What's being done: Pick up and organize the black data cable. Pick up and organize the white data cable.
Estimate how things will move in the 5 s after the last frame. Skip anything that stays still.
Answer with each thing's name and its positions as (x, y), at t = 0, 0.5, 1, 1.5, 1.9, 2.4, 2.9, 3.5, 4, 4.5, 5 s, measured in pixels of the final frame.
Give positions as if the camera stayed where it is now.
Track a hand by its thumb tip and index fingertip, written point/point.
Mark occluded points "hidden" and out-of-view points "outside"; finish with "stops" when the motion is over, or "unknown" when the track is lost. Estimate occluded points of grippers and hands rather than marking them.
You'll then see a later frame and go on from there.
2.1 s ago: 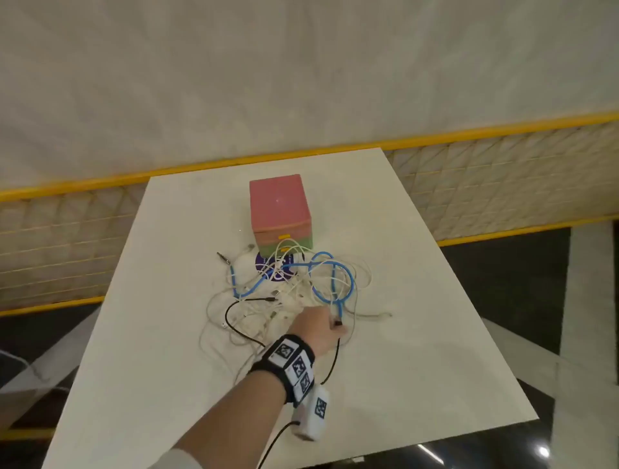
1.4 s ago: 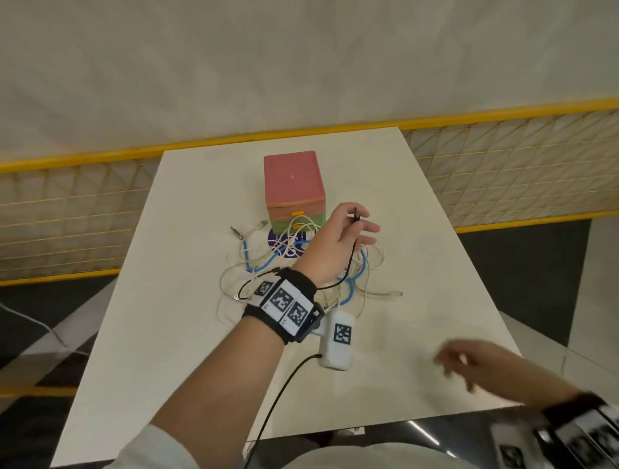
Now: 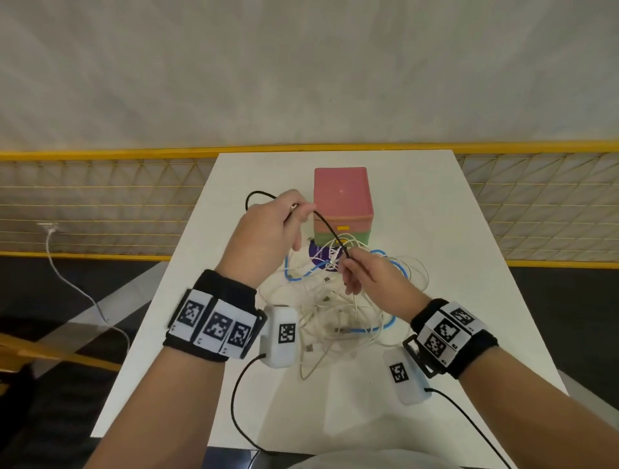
black data cable: (311, 211) (248, 182) (256, 237) (260, 239) (255, 241) (284, 251) (292, 240) (252, 256) (246, 258) (262, 257) (280, 257)
white data cable: hidden hidden (315, 316) (334, 207) (328, 209) (293, 218) (294, 230) (338, 227) (332, 251) (257, 183) (287, 185)
left hand: (311, 201)/(309, 213) (284, 226)/(293, 210) (299, 261)/(311, 264) (306, 284)/(298, 300) (308, 226)/(321, 234) (273, 180)/(274, 170) (271, 172)/(285, 166) (345, 235)/(336, 259) (336, 238)/(345, 230) (308, 206)/(312, 171) (271, 159)/(268, 164)
right hand: (349, 259)/(344, 274) (328, 226)/(321, 183) (330, 297)/(321, 295) (376, 186)/(370, 187) (350, 208)/(348, 209) (352, 249)/(350, 248) (349, 273)/(340, 280) (354, 224)/(347, 240) (338, 248)/(340, 267) (338, 248)/(339, 265) (346, 262)/(347, 278)

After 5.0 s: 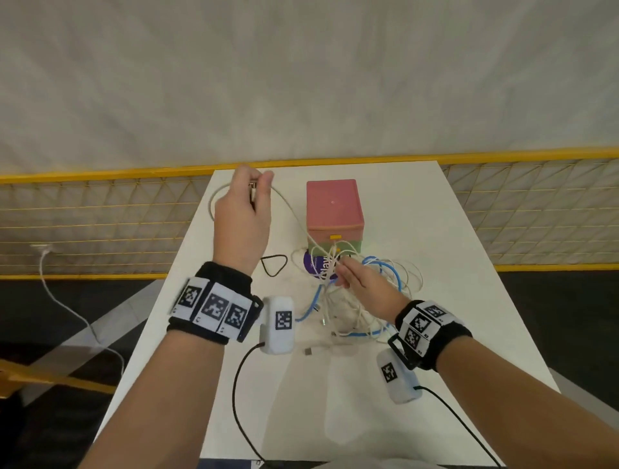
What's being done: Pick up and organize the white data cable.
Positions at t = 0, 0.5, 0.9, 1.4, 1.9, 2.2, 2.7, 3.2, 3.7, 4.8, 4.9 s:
black data cable: (276, 263) (280, 282) (274, 302) (261, 298) (277, 315) (282, 302) (298, 278) (274, 281) (278, 268) (288, 289) (261, 261)
white data cable: (280, 196) (317, 227) (321, 241) (307, 193) (257, 221) (255, 213) (251, 199) (250, 199) (266, 221) (263, 211) (264, 214)
white data cable: hidden hidden hidden hidden (316, 291) (303, 246) (312, 255) (327, 261) (328, 229) (341, 255) (343, 255)
left hand: (265, 172)/(262, 177) (305, 212)/(298, 220) (324, 237)/(315, 243) (287, 228)/(262, 187) (290, 252)/(297, 264) (286, 220)/(296, 226) (296, 194)/(305, 200) (309, 209)/(309, 192) (259, 171)/(256, 170) (338, 238)/(325, 241) (354, 254)/(344, 248)
right hand: (339, 267)/(341, 283) (339, 258)/(341, 271) (334, 254)/(331, 264) (318, 238)/(310, 200) (317, 269)/(318, 273) (314, 260)/(314, 254) (319, 287)/(315, 289) (351, 262)/(354, 283) (367, 267)/(369, 288) (365, 259)/(360, 273) (356, 256)/(351, 267)

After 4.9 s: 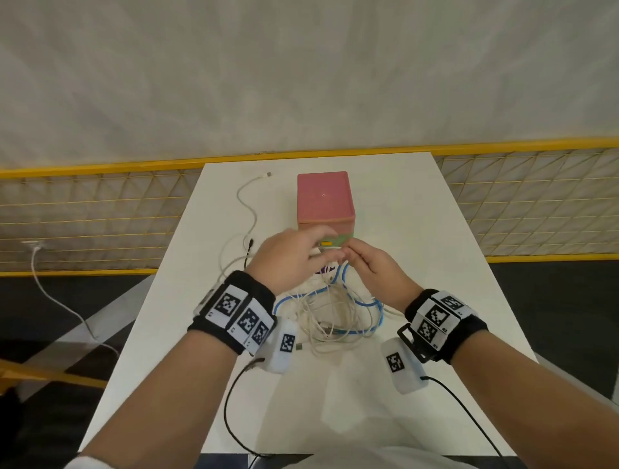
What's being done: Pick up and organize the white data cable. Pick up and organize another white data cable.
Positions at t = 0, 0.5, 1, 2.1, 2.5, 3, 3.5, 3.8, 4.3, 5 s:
black data cable: (247, 256) (246, 265) (249, 247) (269, 301) (267, 310) (244, 272) (279, 273) (245, 268) (265, 290) (244, 263)
white data cable: (249, 208) (250, 208) (248, 207) (242, 214) (242, 219) (249, 212) (262, 232) (252, 212) stops
white data cable: (331, 250) (311, 230) (306, 216) (237, 228) (235, 233) (240, 229) (241, 226) stops
white data cable: hidden hidden hidden (299, 320) (296, 298) (317, 265) (298, 263) (330, 264) (309, 256) (332, 248)
left hand: (341, 249)/(332, 242) (341, 241)/(340, 215) (336, 239)/(332, 233) (279, 248)/(261, 272) (273, 254)/(275, 280) (318, 237)/(315, 249) (262, 179)/(259, 206) (344, 271)/(341, 266) (276, 204)/(266, 178) (338, 235)/(337, 227)
right hand: (344, 250)/(339, 261) (342, 246)/(338, 257) (340, 248)/(338, 261) (305, 354)/(301, 341) (297, 300)/(289, 290) (317, 274)/(315, 288) (333, 282)/(339, 299) (346, 252)/(349, 270) (353, 262)/(354, 278) (341, 250)/(337, 265)

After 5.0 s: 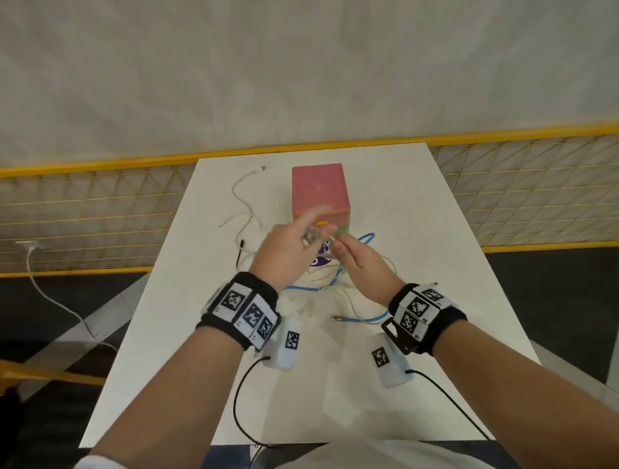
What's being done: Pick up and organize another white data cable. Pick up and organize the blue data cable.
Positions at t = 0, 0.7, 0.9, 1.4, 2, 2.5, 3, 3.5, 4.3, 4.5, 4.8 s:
black data cable: (239, 256) (239, 267) (239, 258) (236, 258) (236, 262) (252, 284) (235, 291) (230, 295) (264, 278) (247, 241) (255, 273)
white data cable: (247, 205) (246, 204) (246, 203) (244, 203) (246, 202) (234, 184) (229, 209) (228, 210) (221, 188) (223, 184) (226, 179)
white data cable: (238, 218) (236, 219) (236, 217) (234, 217) (237, 215) (261, 256) (222, 232) (222, 233) hidden hidden hidden
white data cable: (327, 240) (335, 255) (331, 248) (320, 249) (332, 252) (275, 258) (164, 231) (161, 232) (176, 227) (180, 228) (185, 229)
blue data cable: (340, 276) (340, 276) (340, 276) (340, 276) (340, 276) (340, 276) (323, 276) (312, 278) (249, 241) (245, 231) (275, 222)
left hand: (332, 226)/(331, 218) (344, 255)/(334, 254) (319, 239)/(320, 241) (312, 239)/(324, 203) (338, 256)/(327, 261) (258, 199)/(248, 214) (204, 232)/(204, 262) (212, 235)/(201, 265) (258, 192)/(268, 210) (212, 152)/(231, 163) (275, 208)/(270, 195)
right hand: (336, 242)/(333, 256) (343, 252)/(343, 266) (345, 258)/(348, 273) (344, 255)/(345, 268) (335, 259)/(334, 271) (342, 262)/(360, 278) (275, 328)/(259, 328) (271, 295)/(268, 297) (275, 252)/(274, 266) (297, 267)/(300, 279) (316, 238)/(314, 253)

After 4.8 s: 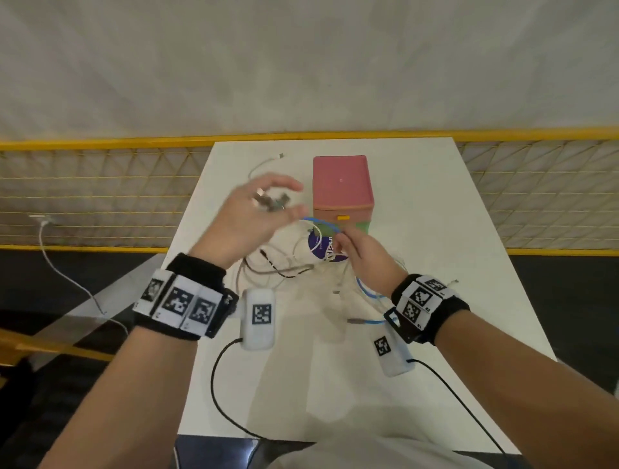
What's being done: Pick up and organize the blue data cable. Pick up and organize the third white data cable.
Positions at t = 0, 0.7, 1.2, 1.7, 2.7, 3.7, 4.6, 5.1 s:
black data cable: (280, 271) (307, 293) (309, 273) (299, 265) (307, 290) (318, 279) (307, 278) (312, 271)
white data cable: (255, 169) (265, 194) (259, 180) (260, 183) (261, 189) (261, 189) (262, 182) (260, 175)
white data cable: (209, 220) (219, 224) (221, 222) stops
blue data cable: (334, 230) (358, 263) (353, 231) (336, 205) (277, 223) (280, 218) (306, 265) (312, 241)
white data cable: (388, 289) (388, 289) (388, 289) (388, 289) (388, 289) (353, 239) (379, 248) (364, 231)
left hand: (305, 203)/(301, 189) (349, 231)/(340, 222) (337, 195)/(331, 178) (307, 169)/(296, 160) (334, 228)/(313, 202) (314, 204)/(316, 211) (337, 214)/(335, 200) (307, 186)/(301, 176)
right hand: (341, 235)/(338, 250) (342, 239)/(337, 246) (353, 242)/(353, 253) (366, 244)/(367, 257) (345, 226)/(328, 204) (344, 243)/(343, 250) (368, 245)/(368, 257) (375, 243)/(376, 256)

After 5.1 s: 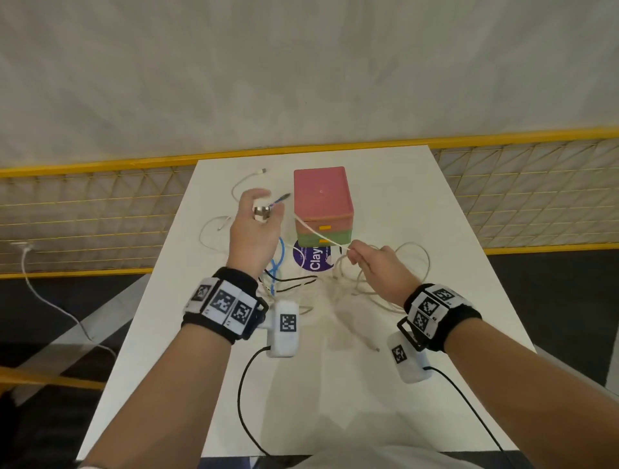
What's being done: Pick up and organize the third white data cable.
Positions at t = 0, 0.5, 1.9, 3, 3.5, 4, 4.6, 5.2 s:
black data cable: (292, 281) (293, 276) (307, 287) (259, 277) (300, 289) (302, 291) (312, 275) (309, 300)
white data cable: (236, 191) (236, 193) (246, 206) stops
blue data cable: (279, 251) (278, 255) (260, 240) (273, 244) (258, 239) (255, 240) (259, 240) (269, 243)
white data cable: (329, 240) (330, 238) (353, 243) (356, 258) (342, 239) (316, 237) (331, 261) (350, 239)
left hand: (283, 199)/(277, 190) (280, 196)/(274, 199) (321, 226)/(319, 231) (353, 250)/(348, 259) (316, 222)/(308, 211) (309, 231)/(302, 237) (322, 209)/(319, 211) (359, 253)/(353, 244)
right hand: (354, 250)/(356, 263) (365, 254)/(367, 268) (377, 258)/(377, 270) (363, 260)/(363, 272) (369, 277)/(360, 256) (361, 261)/(365, 263) (332, 275)/(339, 277) (351, 237)/(344, 246)

